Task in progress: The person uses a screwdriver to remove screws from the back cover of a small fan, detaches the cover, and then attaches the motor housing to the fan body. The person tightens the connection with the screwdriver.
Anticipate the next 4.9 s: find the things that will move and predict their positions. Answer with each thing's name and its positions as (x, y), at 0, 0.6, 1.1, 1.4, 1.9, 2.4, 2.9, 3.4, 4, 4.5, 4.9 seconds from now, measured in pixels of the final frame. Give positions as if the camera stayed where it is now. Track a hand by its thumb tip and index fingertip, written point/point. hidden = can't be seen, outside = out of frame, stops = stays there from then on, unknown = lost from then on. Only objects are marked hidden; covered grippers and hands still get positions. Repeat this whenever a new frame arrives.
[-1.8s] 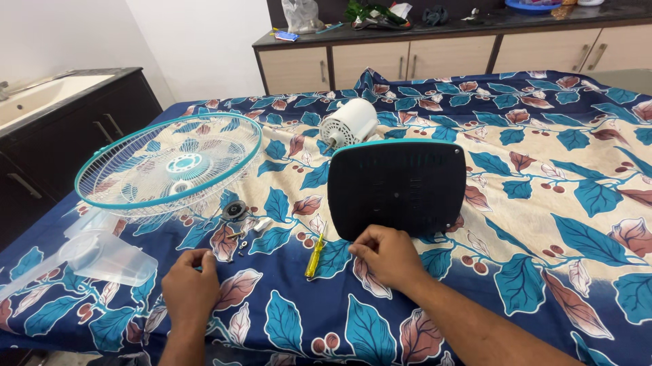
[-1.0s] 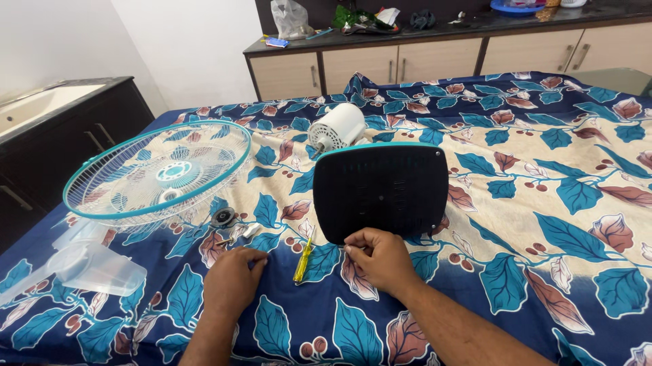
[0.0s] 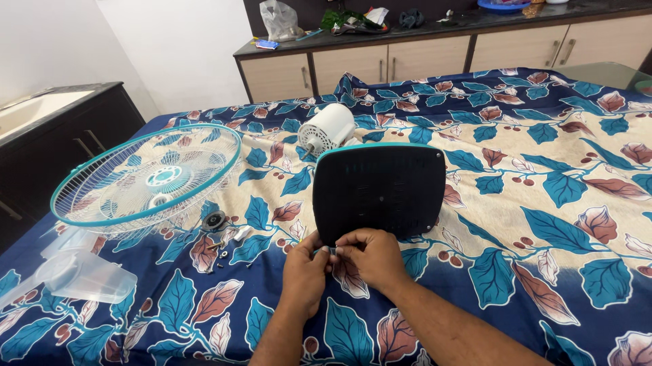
yellow screwdriver: hidden hidden hidden hidden hidden (297, 252) (340, 270) (349, 281) (347, 272) stops
left hand: (330, 248)/(335, 229) (331, 247)/(336, 231) (331, 247)/(336, 232) (331, 247)/(336, 234) (329, 248)/(338, 235) (300, 262)/(289, 254) (344, 279)/(343, 282) (332, 250)/(314, 219) (332, 250)/(324, 226) stops
right hand: (339, 247)/(339, 244) (338, 248)/(340, 246) (339, 248)/(343, 248) (338, 244)/(348, 247) (338, 246)/(347, 248) (345, 235)/(349, 244) (338, 261)/(337, 276) (340, 271)/(341, 284) (338, 269)/(346, 278) (338, 270)/(346, 282) (351, 263)/(348, 271)

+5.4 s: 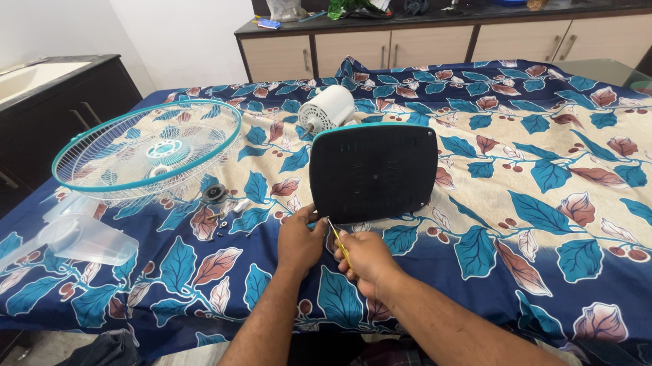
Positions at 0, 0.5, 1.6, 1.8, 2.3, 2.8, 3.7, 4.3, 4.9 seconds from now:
yellow screwdriver: (341, 247) (339, 248) (342, 246) (338, 235) (338, 235) (335, 233) (340, 242) (352, 239) (455, 192)
left hand: (326, 220)/(319, 202) (326, 220)/(320, 203) (326, 221)/(319, 204) (327, 221)/(319, 203) (327, 222)/(320, 203) (328, 222)/(323, 208) (330, 223)/(321, 210) (313, 223)/(305, 201) (246, 234)/(240, 226)
right hand: (341, 234)/(337, 249) (338, 235)/(331, 246) (345, 229)/(336, 244) (331, 237)/(336, 246) (338, 227)/(338, 245) (336, 231)/(331, 245) (338, 232)/(329, 238) (334, 240)/(345, 251) (438, 185)/(446, 192)

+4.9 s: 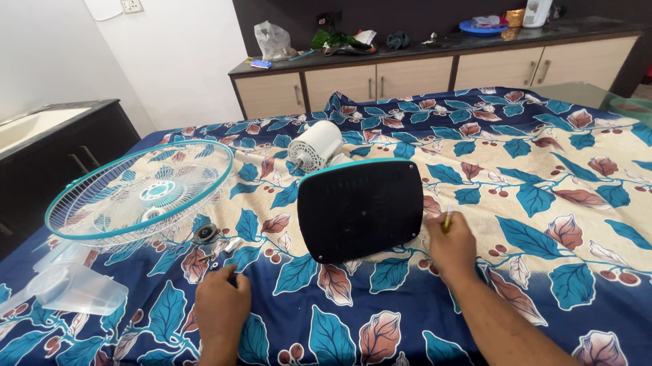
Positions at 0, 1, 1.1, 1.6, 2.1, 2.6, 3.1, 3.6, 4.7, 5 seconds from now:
teal fan stand with black bottom cover: (360, 209) (363, 212) (362, 211) (360, 210) (359, 211) (363, 210) (376, 211) stops
yellow screwdriver: (446, 223) (428, 227) (427, 226) (426, 227) (426, 227) (429, 226) (438, 220) (436, 224) (433, 211) (382, 226)
left hand: (240, 275)/(234, 266) (248, 260)/(245, 260) (266, 247)/(263, 246) (304, 194)/(298, 195) (301, 191)/(297, 197) (309, 187)/(302, 182) (322, 202)/(311, 193) (330, 199)/(323, 196) (349, 248)/(337, 230) (342, 249)/(323, 228)
right hand: (429, 217)/(438, 223) (409, 227)/(418, 230) (409, 227)/(418, 230) (407, 226)/(416, 228) (406, 227)/(416, 234) (411, 225)/(418, 234) (425, 220)/(435, 204) (424, 222)/(433, 209) (430, 222)/(431, 217) (389, 233)/(396, 217)

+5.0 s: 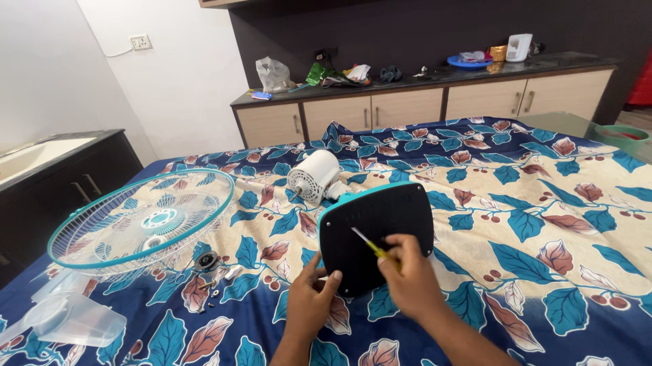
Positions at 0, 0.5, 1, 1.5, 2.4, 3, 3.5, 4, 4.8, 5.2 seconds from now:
yellow screwdriver: (376, 249) (362, 249) (355, 244) (350, 244) (339, 253) (341, 257) (339, 247) (337, 244) (340, 244) (361, 222)
left hand: (338, 273)/(319, 251) (325, 244)/(307, 221) (324, 231)/(324, 214) (321, 231)/(319, 211) (320, 241)/(309, 214) (325, 231)/(335, 245) (303, 223)/(298, 236) (328, 253)/(308, 220) (331, 250)/(312, 216) (305, 235)/(330, 236)
right hand: (383, 256)/(390, 240) (361, 254)/(363, 239) (356, 249)/(358, 237) (342, 246)/(361, 231) (343, 238)/(337, 245) (345, 242)/(330, 251) (336, 251)/(343, 240) (346, 240)/(351, 257) (345, 234)/(339, 249) (364, 222)/(350, 239)

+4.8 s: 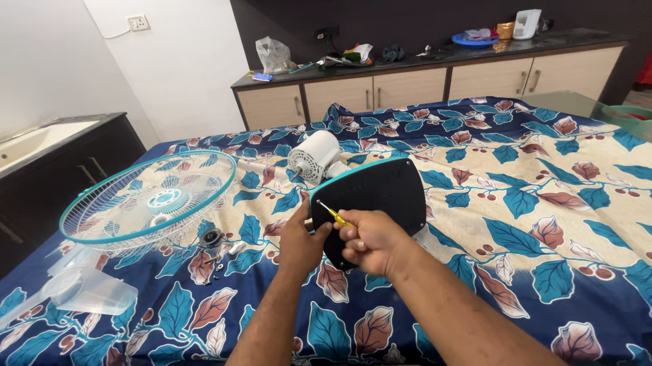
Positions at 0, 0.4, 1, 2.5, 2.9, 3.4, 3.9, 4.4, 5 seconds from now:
teal fan stand with black bottom cover: (368, 207) (371, 207) (405, 180) (431, 165) (452, 168) (461, 182) (465, 185) (469, 189) (469, 189)
white fan motor housing: (314, 156) (314, 156) (314, 156) (306, 136) (301, 166) (307, 209) (304, 215) stops
yellow screwdriver: (339, 219) (360, 196) (420, 184) hidden hidden hidden (540, 233) (339, 246) (166, 258)
left hand: (330, 225)/(312, 193) (305, 211)/(330, 213) (333, 205)/(386, 213) (291, 165)/(297, 174) (294, 205)/(303, 215) (302, 241)/(311, 253) (308, 251)/(312, 267) (331, 293)/(330, 280) (159, 270)/(158, 267)
right hand: (344, 209)/(338, 223) (362, 197)/(348, 214) (384, 207)/(423, 183) (429, 201)/(458, 195) (464, 195)/(494, 188) (482, 208)/(518, 201) (489, 228)/(539, 227) (331, 297)/(334, 291) (334, 284)/(342, 277)

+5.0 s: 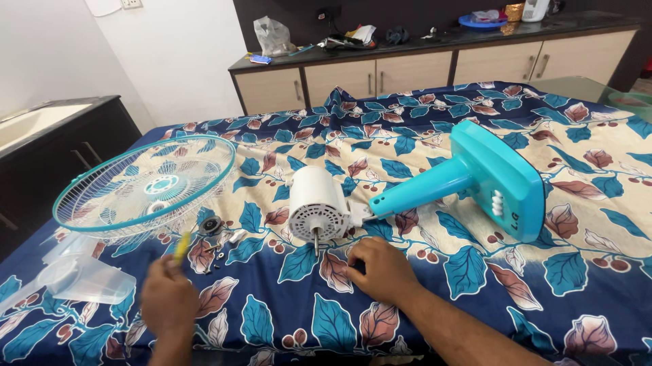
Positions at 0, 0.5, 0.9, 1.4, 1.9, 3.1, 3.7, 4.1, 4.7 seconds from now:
teal fan stand with black bottom cover: (484, 178) (484, 178) (484, 178) (484, 178) (489, 175) (476, 175) (473, 180) (471, 181) (468, 177)
left hand: (172, 261)/(171, 258) (189, 272)/(182, 269) (217, 248)/(203, 245) (336, 232)/(318, 192) (314, 227)/(295, 201) (310, 229)/(290, 204) (316, 231)/(297, 205) (316, 228)/(293, 204) (268, 238)/(267, 234)
right hand: (347, 273)/(355, 266) (347, 273)/(355, 267) (347, 269)/(355, 265) (391, 221)/(400, 216) (401, 184)/(392, 193) (379, 177)/(378, 181) (375, 188)/(372, 190) (375, 186)/(370, 192) (307, 234)/(324, 232)

